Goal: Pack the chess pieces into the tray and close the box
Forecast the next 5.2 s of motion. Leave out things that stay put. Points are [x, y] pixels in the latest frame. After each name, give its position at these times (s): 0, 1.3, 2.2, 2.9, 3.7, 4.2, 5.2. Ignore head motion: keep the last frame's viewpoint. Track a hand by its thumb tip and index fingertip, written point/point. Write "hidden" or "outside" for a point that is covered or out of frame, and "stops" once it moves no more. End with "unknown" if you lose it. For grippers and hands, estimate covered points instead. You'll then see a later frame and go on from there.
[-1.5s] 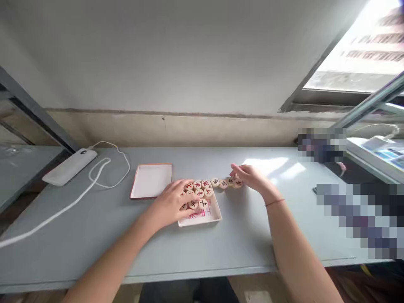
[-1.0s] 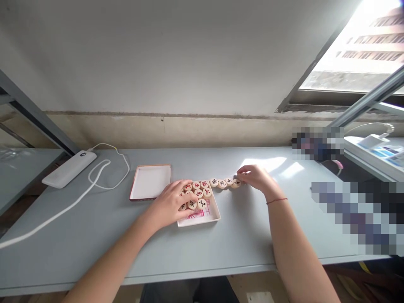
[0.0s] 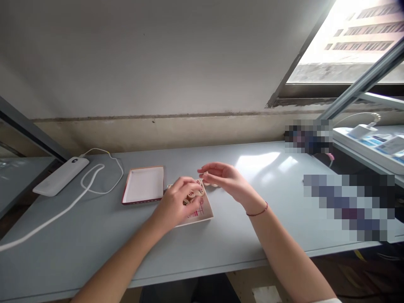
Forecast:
stack of round wooden chess pieces: [203, 177] [207, 195] [201, 202] stops
stack of round wooden chess pieces: hidden hidden [208, 181] [190, 185] [179, 220] [177, 221] hidden
left hand: [197, 197]/[203, 192] [199, 208]/[200, 192] [177, 213]/[188, 185] [188, 195]/[193, 183] [179, 227]/[182, 219] [177, 231]/[177, 209] [185, 225]/[181, 221]
right hand: [205, 176]/[201, 172] [207, 202]/[201, 201] [211, 185]/[204, 179] [187, 192]/[188, 186] [189, 197]/[187, 191] [177, 227]/[185, 216] [216, 186]/[209, 183]

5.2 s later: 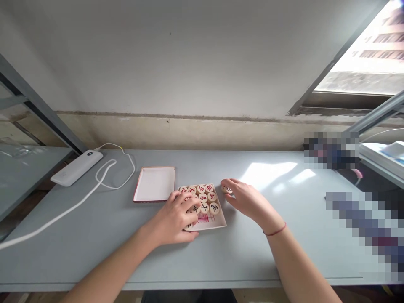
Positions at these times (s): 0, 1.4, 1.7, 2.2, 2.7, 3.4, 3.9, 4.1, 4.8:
stack of round wooden chess pieces: [227, 189] [206, 193] [208, 194] [198, 224] stops
stack of round wooden chess pieces: [235, 187] [235, 187] [235, 187] [235, 187] [235, 187] [235, 187] [235, 187] [235, 186] [212, 191]
left hand: [196, 230]/[191, 225] [197, 226]/[199, 228] [199, 227]/[195, 224] [198, 242]/[190, 222] [198, 240]/[191, 220] [197, 227]/[200, 221] [208, 229]/[204, 224] [209, 234]/[203, 224] [202, 205]/[203, 201]
right hand: [230, 193]/[222, 189] [204, 199]/[203, 194] [207, 198]/[206, 192] [208, 228]/[202, 223] [198, 229]/[199, 225] [215, 196]/[218, 204] [234, 187]/[230, 176] [234, 187]/[228, 184] [209, 192]/[210, 190]

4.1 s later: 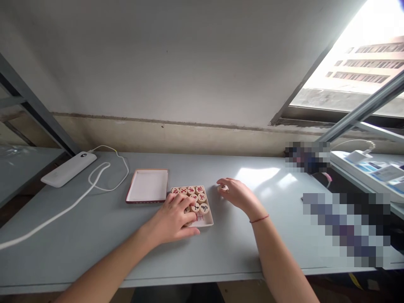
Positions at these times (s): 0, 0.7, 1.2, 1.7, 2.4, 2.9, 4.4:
stack of round wooden chess pieces: [223, 188] [201, 190] [204, 191] [198, 220] hidden hidden [196, 214]
stack of round wooden chess pieces: [229, 191] [229, 191] [229, 191] [229, 191] [229, 190] [229, 189] [207, 218]
left hand: [198, 232]/[193, 223] [192, 204]/[193, 200] [203, 228]/[193, 221] [199, 234]/[197, 216] [204, 238]/[204, 215] [200, 225]/[200, 222] [198, 229]/[195, 219]
right hand: [222, 188]/[217, 186] [199, 192]/[199, 190] [201, 193]/[201, 191] [208, 220]/[204, 212] [211, 191]/[215, 197] [227, 193]/[222, 190] [210, 224]/[210, 221]

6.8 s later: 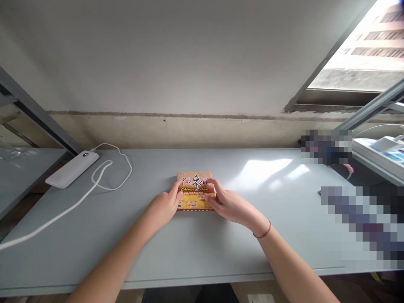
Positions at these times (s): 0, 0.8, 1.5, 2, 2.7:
left hand: [180, 193]/[181, 185] [168, 168]/[167, 175] [168, 174]/[166, 180] stops
right hand: [209, 196]/[205, 188] [215, 171]/[217, 177] [215, 170]/[217, 177] [215, 171]/[217, 178] [215, 168]/[217, 175]

